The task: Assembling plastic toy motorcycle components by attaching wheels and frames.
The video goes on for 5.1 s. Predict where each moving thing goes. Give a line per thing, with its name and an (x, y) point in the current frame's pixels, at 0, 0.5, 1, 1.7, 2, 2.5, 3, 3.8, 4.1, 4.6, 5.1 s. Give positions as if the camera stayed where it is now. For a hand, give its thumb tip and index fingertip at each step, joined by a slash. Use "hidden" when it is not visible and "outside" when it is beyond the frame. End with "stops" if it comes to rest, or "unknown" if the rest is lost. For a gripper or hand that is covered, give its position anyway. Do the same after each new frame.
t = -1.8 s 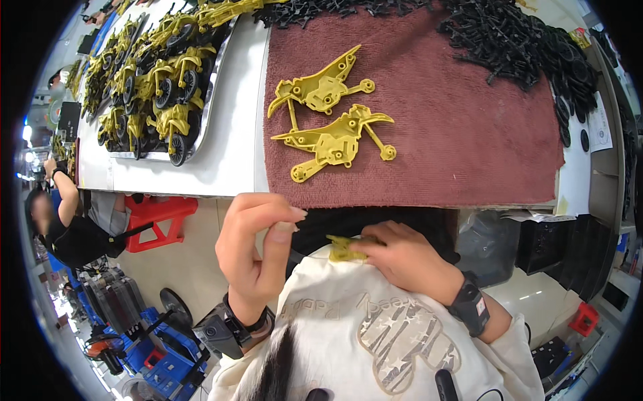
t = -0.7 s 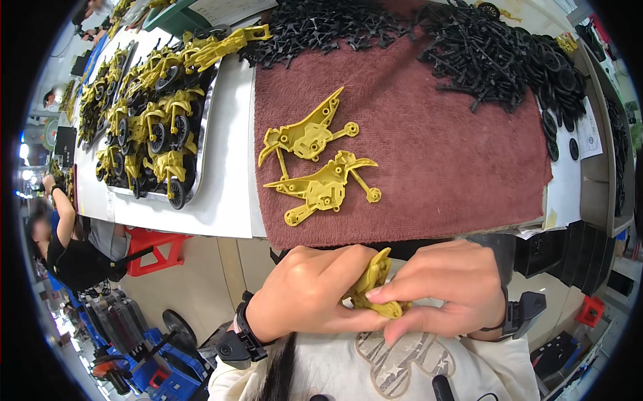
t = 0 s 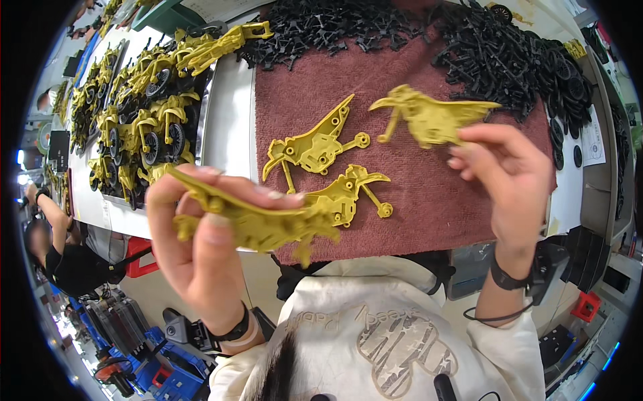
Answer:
yellow motorcycle frame half: (432, 120) (416, 119) (416, 119) (416, 119) (416, 119) (416, 119) (416, 119) (416, 119) (416, 119) (404, 122) (403, 135)
yellow motorcycle frame half: (263, 225) (443, 183) (423, 188) (424, 187) (424, 187) (424, 187) (424, 187) (424, 187) (427, 185) (432, 180) (399, 197)
yellow motorcycle frame half: (214, 48) (214, 48) (214, 48) (359, 121) (465, 202) (414, 256) (439, 267) (493, 187) (509, 188) (509, 188) (504, 189)
yellow motorcycle frame half: (211, 43) (211, 43) (211, 43) (348, 120) (454, 211) (398, 261) (425, 274) (417, 163) (500, 193) (508, 142) (479, 145)
left hand: (209, 218)/(207, 167) (366, 208)/(316, 108) (299, 154)/(313, 92) (302, 146)/(316, 69) (425, 259)/(462, 236) (430, 302)/(397, 235) (456, 348)/(400, 227) (402, 201)/(415, 149) (473, 217)/(501, 162) (433, 186)/(437, 112) (402, 219)/(371, 113)
right hand: (465, 146)/(462, 135) (464, 182)/(472, 155) (442, 180)/(442, 160) (473, 286)/(483, 137) (467, 229)/(506, 184) (402, 339)/(436, 298) (426, 330)/(464, 311) (527, 204)/(525, 195) (561, 213)/(563, 161) (514, 137)/(512, 128) (500, 181)/(515, 151)

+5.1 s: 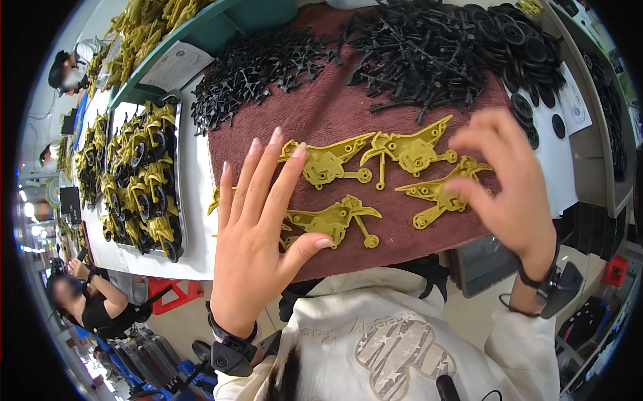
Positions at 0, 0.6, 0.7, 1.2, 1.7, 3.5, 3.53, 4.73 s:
yellow motorcycle frame half: (449, 192) (402, 208) (406, 206) stops
yellow motorcycle frame half: hidden hidden hidden (147, 3) hidden (522, 145) (523, 142) (494, 128)
yellow motorcycle frame half: hidden hidden hidden hidden hidden (166, 2) (157, 8) (118, 91)
left hand: (339, 241)/(295, 152) (253, 180)/(222, 96) (186, 71)/(170, 19) outside unknown
right hand: (452, 182)/(461, 148) (404, 222)/(424, 177) (422, 209)/(444, 167) (486, 183)/(491, 165) (495, 172)/(500, 158) (510, 161)/(518, 143) (511, 157)/(520, 141) (491, 149)/(497, 93)

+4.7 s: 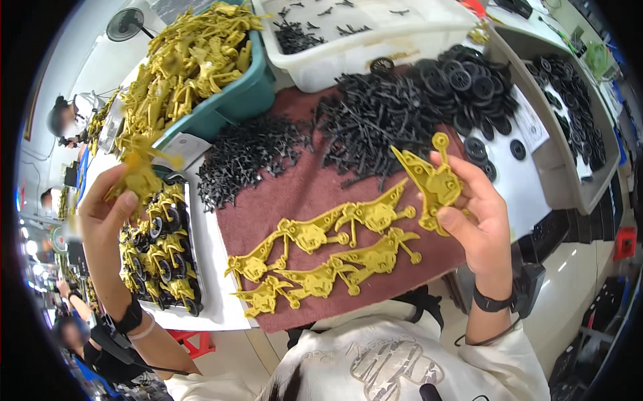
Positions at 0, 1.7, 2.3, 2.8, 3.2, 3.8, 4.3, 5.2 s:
yellow motorcycle frame half: (139, 172) (472, 235) (449, 235) stops
black spoked toy wheel: (486, 170) (486, 170) (486, 170) (508, 182) (521, 209) (477, 239) (482, 239) (485, 237)
black spoked toy wheel: (474, 147) (474, 147) (474, 147) (439, 190) (404, 227) (357, 271) (426, 259) (404, 259)
black spoked toy wheel: (477, 157) (477, 157) (477, 157) (477, 157) (477, 157) (477, 157) (477, 157) (488, 174)
left hand: (131, 193)/(129, 168) (386, 258)/(370, 208) (395, 213)/(394, 164) (476, 168)/(496, 152) (484, 174)/(497, 152) (377, 290)/(380, 256) (432, 281)/(439, 246) (455, 136)/(457, 116)
right hand: (438, 206)/(442, 157) (478, 237)/(475, 210) (501, 188)/(508, 169) (505, 190)/(513, 167) (517, 221)/(525, 195) (469, 256)/(478, 229) (479, 247)/(486, 222) (495, 198)/(494, 183)

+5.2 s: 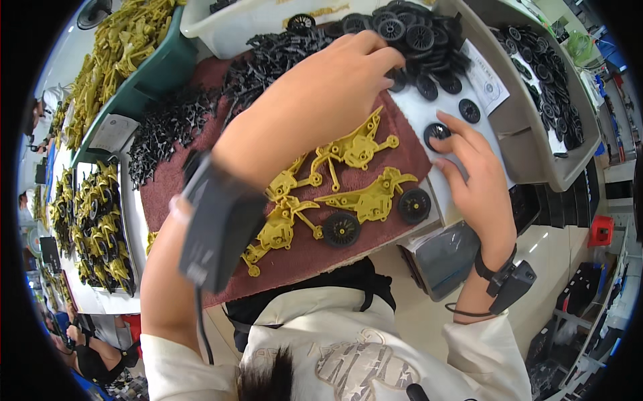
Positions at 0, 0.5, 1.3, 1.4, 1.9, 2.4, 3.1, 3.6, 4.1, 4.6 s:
black spoked toy wheel: (437, 137) (475, 158) (343, 229) (355, 223) (337, 221) (342, 216) (357, 212) stops
black spoked toy wheel: hidden (431, 51) (227, 255) (230, 254) (211, 248) (234, 248) (281, 238) (287, 239) stops
left hand: (384, 84)/(390, 64) (415, 72)/(429, 48) (249, 268)/(232, 241) (250, 266)/(235, 240) (225, 257)/(213, 226) (243, 266)/(227, 224) (290, 262)/(272, 219) (287, 260)/(258, 213) (331, 271)/(308, 269) (543, 209)/(545, 207)
right hand: (443, 162)/(442, 145) (468, 169)/(478, 152) (352, 241)/(340, 214) (362, 235)/(354, 210) (344, 237)/(337, 208) (347, 233)/(344, 201) (360, 228)/(357, 200) (359, 234)/(358, 198) (292, 340)/(278, 335) outside

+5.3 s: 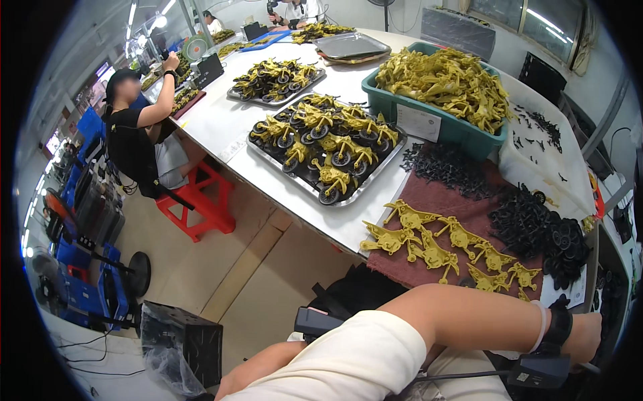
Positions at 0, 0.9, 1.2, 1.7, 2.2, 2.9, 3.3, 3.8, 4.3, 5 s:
left hand: (573, 366)/(574, 355) (436, 164)/(428, 158) (421, 164)/(414, 157) (438, 175)/(433, 169) (427, 154)/(420, 147) (436, 131)/(425, 134) (430, 123)/(420, 128) (439, 130)/(426, 132) (447, 174)/(433, 172) (459, 204)/(451, 204)
right hand: (282, 370)/(253, 348) (295, 327)/(284, 319) (294, 314)/(268, 312) (295, 346)/(275, 336) (284, 289)/(280, 286) (329, 234)/(323, 236) (349, 210)/(341, 211) (330, 262)/(323, 250) (419, 224)/(411, 183) (443, 229)/(431, 206)

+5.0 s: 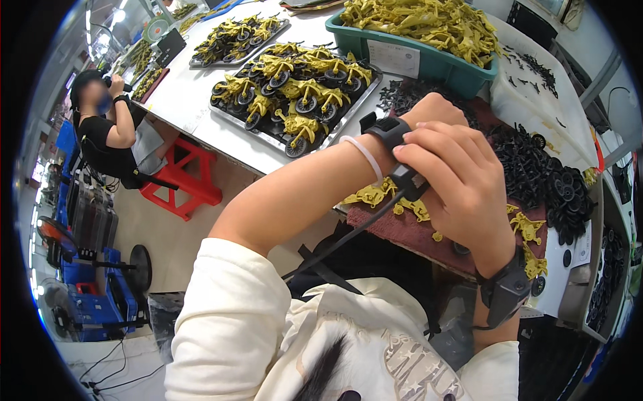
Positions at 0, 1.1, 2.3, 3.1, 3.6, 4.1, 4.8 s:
black spoked toy wheel: hidden hidden hidden hidden hidden (562, 192) (362, 199)
black spoked toy wheel: hidden hidden hidden hidden (572, 203) (565, 201) (464, 236)
left hand: (448, 145)/(439, 146) (437, 82)/(423, 81) (438, 12)/outside (449, 77)/(447, 70) (549, 176)/(552, 171) (558, 195)/(567, 185) (358, 213)/(375, 187)
right hand: (429, 175)/(410, 147) (418, 241)/(412, 216) (506, 256)/(510, 245) (559, 163)/(561, 156) (567, 213)/(573, 191) (563, 207)/(568, 192) (465, 258)/(461, 230)

